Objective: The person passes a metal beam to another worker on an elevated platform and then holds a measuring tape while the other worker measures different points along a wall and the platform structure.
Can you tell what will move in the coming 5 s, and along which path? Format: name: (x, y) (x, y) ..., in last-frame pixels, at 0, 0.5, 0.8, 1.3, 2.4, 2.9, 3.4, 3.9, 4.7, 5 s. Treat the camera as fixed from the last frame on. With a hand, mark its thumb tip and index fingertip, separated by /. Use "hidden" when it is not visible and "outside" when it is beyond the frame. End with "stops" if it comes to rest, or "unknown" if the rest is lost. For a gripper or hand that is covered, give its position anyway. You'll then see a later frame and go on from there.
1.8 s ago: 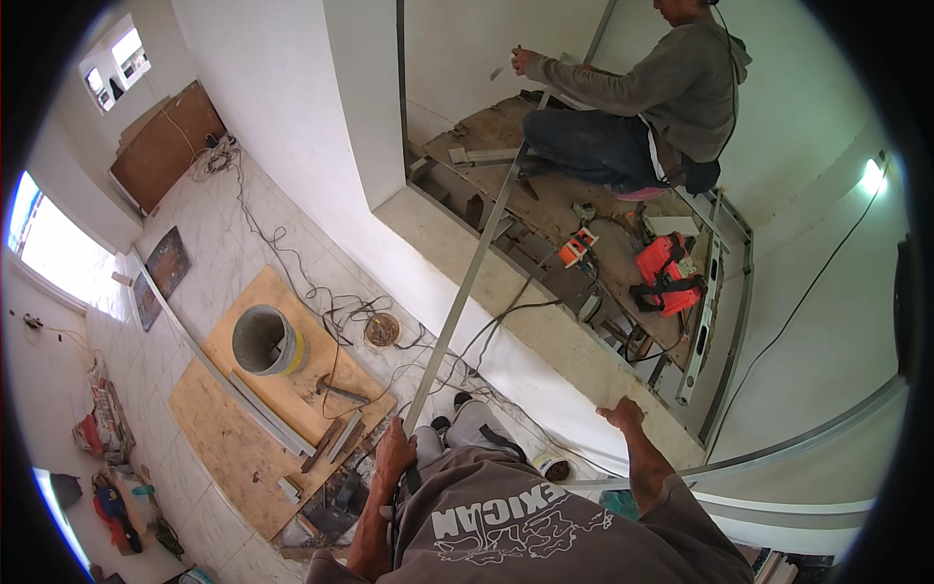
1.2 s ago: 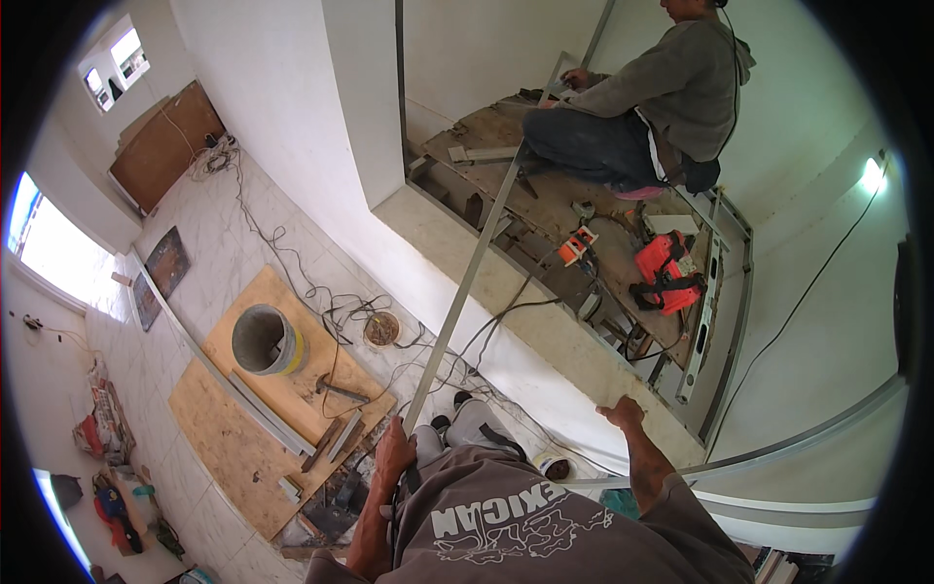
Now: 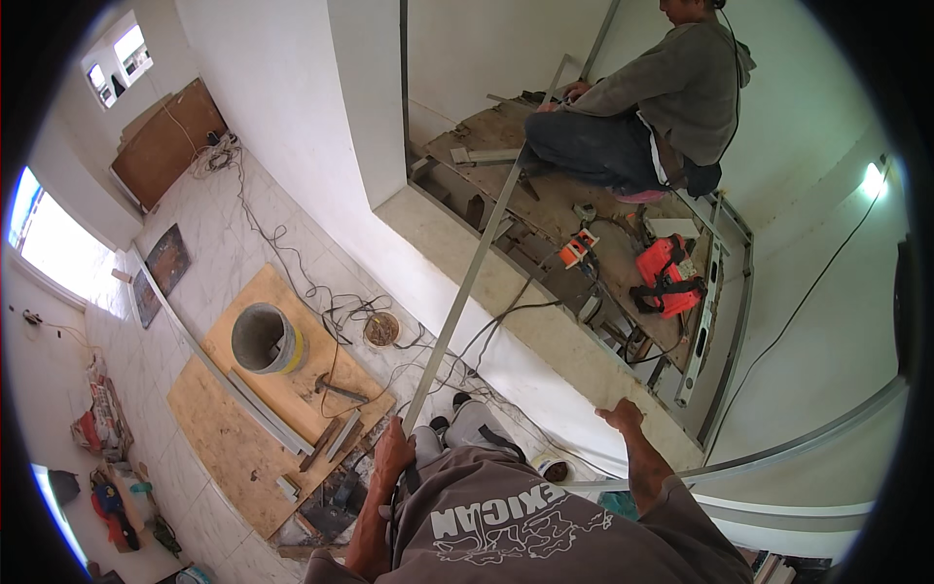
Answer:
long gray metal beam: (480, 251) (480, 251) (481, 251) (481, 251) (480, 253) (480, 251) (481, 253) (482, 255) (450, 275) (452, 272)
left hand: (415, 434)/(399, 417) (415, 434)/(399, 417) (415, 434)/(399, 416) (415, 434)/(399, 416) (415, 434)/(399, 417) (414, 433)/(399, 418) (420, 437)/(403, 420) (419, 440)/(405, 422) (408, 471)/(399, 465) (417, 445)/(402, 437)

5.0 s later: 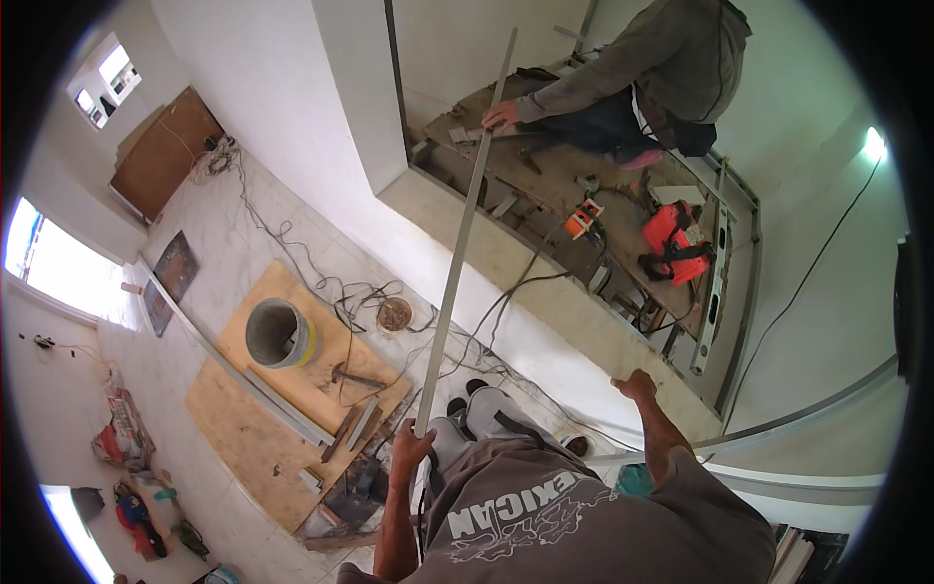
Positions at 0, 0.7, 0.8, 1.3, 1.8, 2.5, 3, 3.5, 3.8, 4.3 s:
long gray metal beam: (458, 251) (461, 241) (462, 239) (460, 235) (460, 226) (462, 241) (450, 321) (445, 393) (439, 412) (442, 363)
green measuring tape: hidden hidden hidden hidden hidden (532, 169) (532, 169) (491, 348) (489, 352) (474, 324)
left hand: (434, 427)/(418, 420) (441, 439)/(428, 441) (444, 440)/(430, 441) (441, 441)/(429, 443) (439, 438)/(426, 437) (437, 426)/(427, 432) (414, 453)/(429, 459) (399, 485)/(421, 482) (395, 500)/(421, 491) (378, 512)/(413, 491)
right hand: (612, 379)/(636, 372) (499, 319)/(507, 326) (503, 325)/(510, 331) (521, 323)/(528, 333) (532, 320)/(534, 332) (607, 346)/(613, 358) (571, 349)/(578, 358) (466, 423)/(472, 433) (444, 462)/(457, 467) (479, 455)/(492, 459)

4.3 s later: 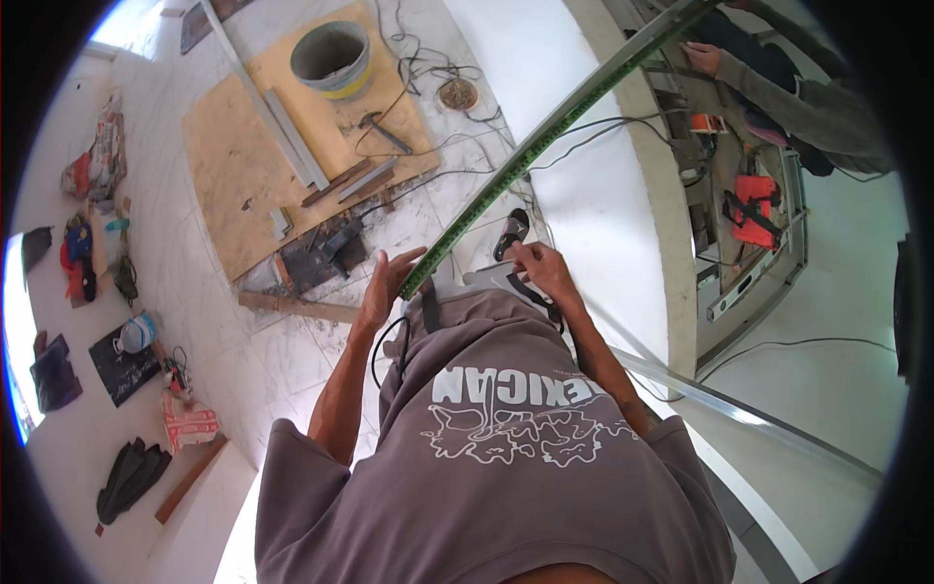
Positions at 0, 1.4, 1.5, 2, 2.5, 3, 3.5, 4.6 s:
long gray metal beam: (552, 123) (550, 98) stops
green measuring tape: (552, 136) (536, 89) (534, 90) (534, 86) (540, 87) stops
left hand: (381, 247)/(425, 247) (373, 225)/(407, 231) (373, 225)/(407, 231) (369, 226)/(406, 232) (373, 223)/(408, 229) stops
right hand: (517, 241)/(520, 256) (545, 308)/(541, 325) (545, 309)/(541, 326) (545, 305)/(540, 322) stops

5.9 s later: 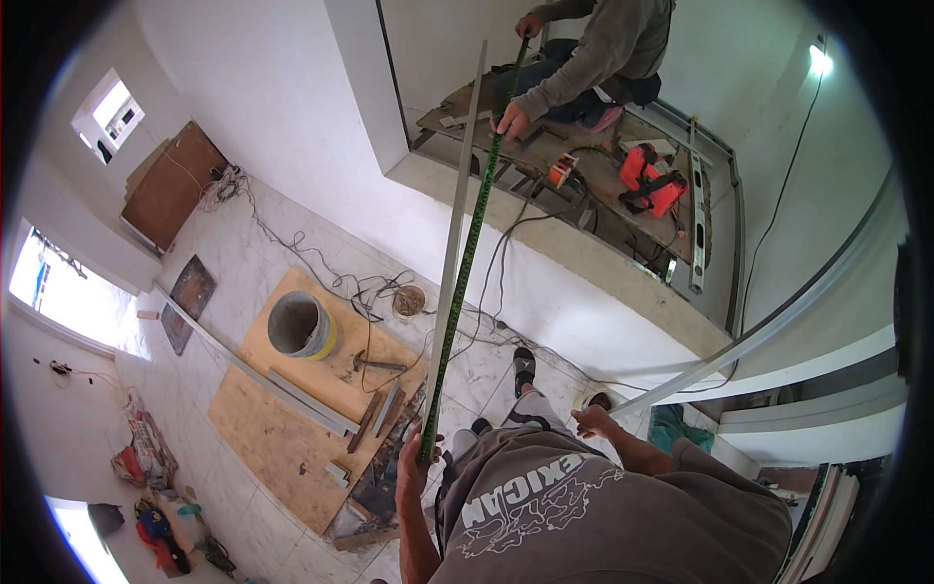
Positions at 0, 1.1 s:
green measuring tape: (470, 248) (472, 170)

